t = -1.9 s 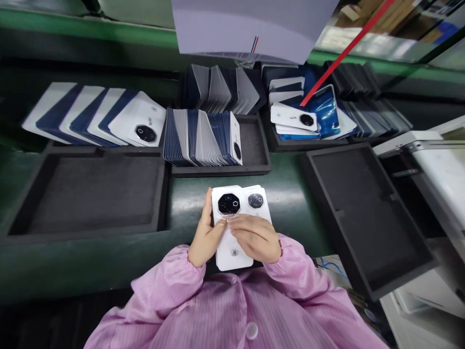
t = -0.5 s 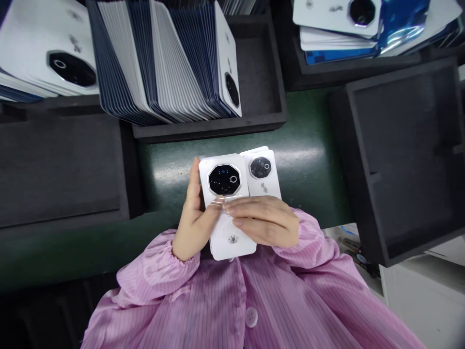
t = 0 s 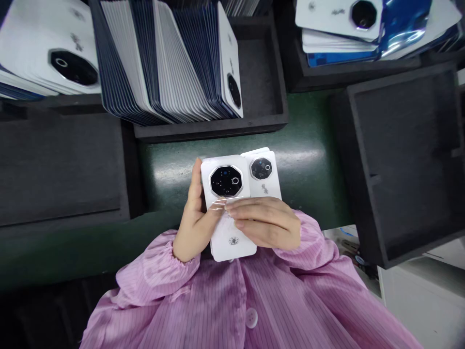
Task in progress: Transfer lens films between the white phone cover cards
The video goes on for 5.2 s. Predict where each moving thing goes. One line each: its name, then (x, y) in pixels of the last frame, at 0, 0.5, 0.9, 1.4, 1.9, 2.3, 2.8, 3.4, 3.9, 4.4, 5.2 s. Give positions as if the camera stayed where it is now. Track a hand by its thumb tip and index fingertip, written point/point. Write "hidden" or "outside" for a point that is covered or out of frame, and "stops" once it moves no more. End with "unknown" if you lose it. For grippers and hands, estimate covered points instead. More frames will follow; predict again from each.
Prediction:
stack of white phone covers: (228, 209) (228, 209) (228, 209) (227, 212) (227, 211) (227, 211) (227, 212) (232, 221) (233, 221) (234, 216) (230, 216)
white phone cover: (230, 207) (229, 207) (229, 208) (230, 209) (230, 210) (229, 210) (230, 211) (233, 219) (233, 220) (235, 215) (230, 213)
right hand: (238, 226)/(233, 225) (239, 231)/(233, 234) (238, 230)/(232, 234) (237, 228)/(228, 228) (235, 232)/(230, 234) (235, 234)/(232, 236) (235, 234)/(232, 236) (292, 160)/(299, 133) outside outside outside

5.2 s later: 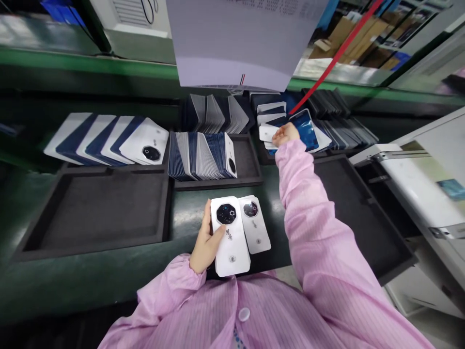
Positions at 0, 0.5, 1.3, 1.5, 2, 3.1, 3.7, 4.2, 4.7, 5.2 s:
white phone cover: (230, 236) (229, 235) (227, 236) (227, 235) (226, 234) (235, 233) (238, 161) (234, 160) (231, 157) (231, 157)
small red tape piece: hidden (240, 219) (222, 226) (223, 227) (221, 225) (232, 215) hidden hidden hidden hidden
right hand: (284, 121)/(281, 124) (244, 218)/(244, 219) (231, 228)/(225, 224) (232, 229)/(227, 226) (231, 229)/(223, 224) (235, 226)/(238, 221) (252, 154)/(250, 159) (239, 161)/(234, 145) (233, 213)/(230, 206) (227, 210)/(228, 210)

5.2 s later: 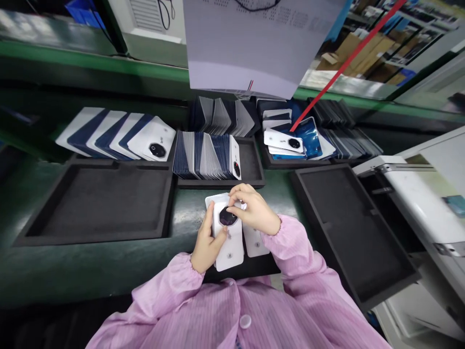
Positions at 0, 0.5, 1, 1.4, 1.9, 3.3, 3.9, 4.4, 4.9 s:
white phone cover: (228, 235) (225, 231) (224, 230) (224, 230) (225, 231) (225, 231) (230, 236) (237, 235) (254, 227)
clear lens film: (228, 215) (221, 225) (218, 228) (220, 228) (220, 227) (221, 228) hidden hidden hidden
right hand: (228, 208)/(230, 209) (231, 230)/(225, 225) (229, 236)/(226, 228) (231, 238)/(226, 231) (233, 239)/(228, 233) (234, 241)/(228, 236) (234, 227)/(236, 209) (248, 231)/(249, 226) (257, 222)/(262, 220)

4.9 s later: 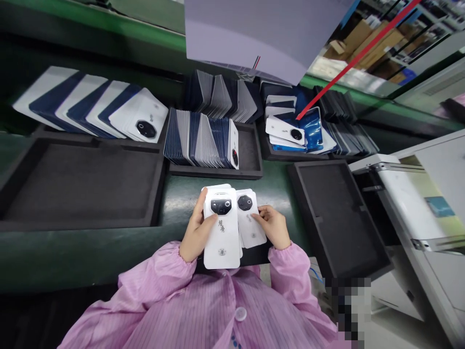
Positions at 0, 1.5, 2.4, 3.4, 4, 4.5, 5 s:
white phone cover: (222, 230) (223, 226) (224, 227) (261, 214) (252, 236) stops
clear lens film: hidden hidden hidden (218, 201) (222, 205) (224, 209) (227, 209)
left hand: (216, 213)/(204, 190) (218, 213)/(206, 188) (218, 216)/(205, 189) (216, 214)/(204, 191) (218, 215)/(209, 193) (221, 219)/(216, 194) (222, 219)/(209, 191)
right hand: (253, 214)/(258, 212) (226, 236)/(220, 237) (229, 237)/(222, 238) (271, 204)/(275, 193) (241, 207)/(242, 198) (228, 201)/(227, 200) (228, 200)/(230, 200)

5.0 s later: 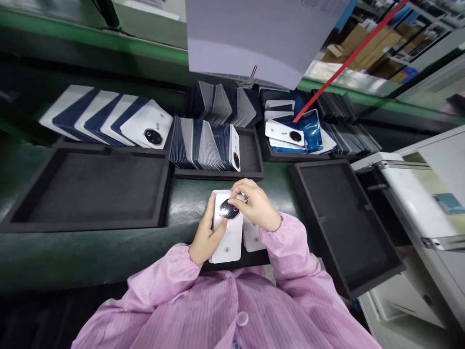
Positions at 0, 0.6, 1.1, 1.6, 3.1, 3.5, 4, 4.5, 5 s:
clear lens film: (229, 208) (227, 207) (225, 217) (225, 224) (225, 206) stops
right hand: (230, 199)/(232, 200) (229, 198)/(231, 202) (234, 221)/(231, 224) (231, 226)/(227, 230) (229, 199)/(231, 195) (228, 199)/(229, 196) (230, 207)/(234, 206) (227, 199)/(230, 196) (226, 198)/(231, 195)

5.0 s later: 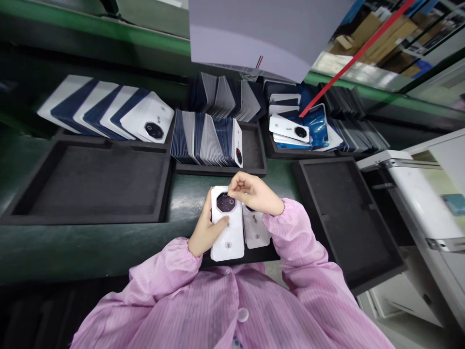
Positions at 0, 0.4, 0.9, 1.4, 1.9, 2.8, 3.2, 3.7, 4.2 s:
white phone cover: (227, 223) (227, 223) (227, 223) (229, 223) (228, 221) (228, 222) (229, 222) (229, 224) (272, 215)
clear lens film: (226, 202) (226, 201) (224, 203) (226, 205) (225, 218) (227, 219) (227, 219) hidden hidden
right hand: (229, 194)/(234, 192) (229, 193)/(232, 192) (232, 200)/(229, 203) (234, 207)/(230, 208) (233, 226)/(229, 229) (236, 229)/(232, 231) (235, 230)/(232, 234) (231, 215)/(244, 188) (278, 203)/(285, 194)

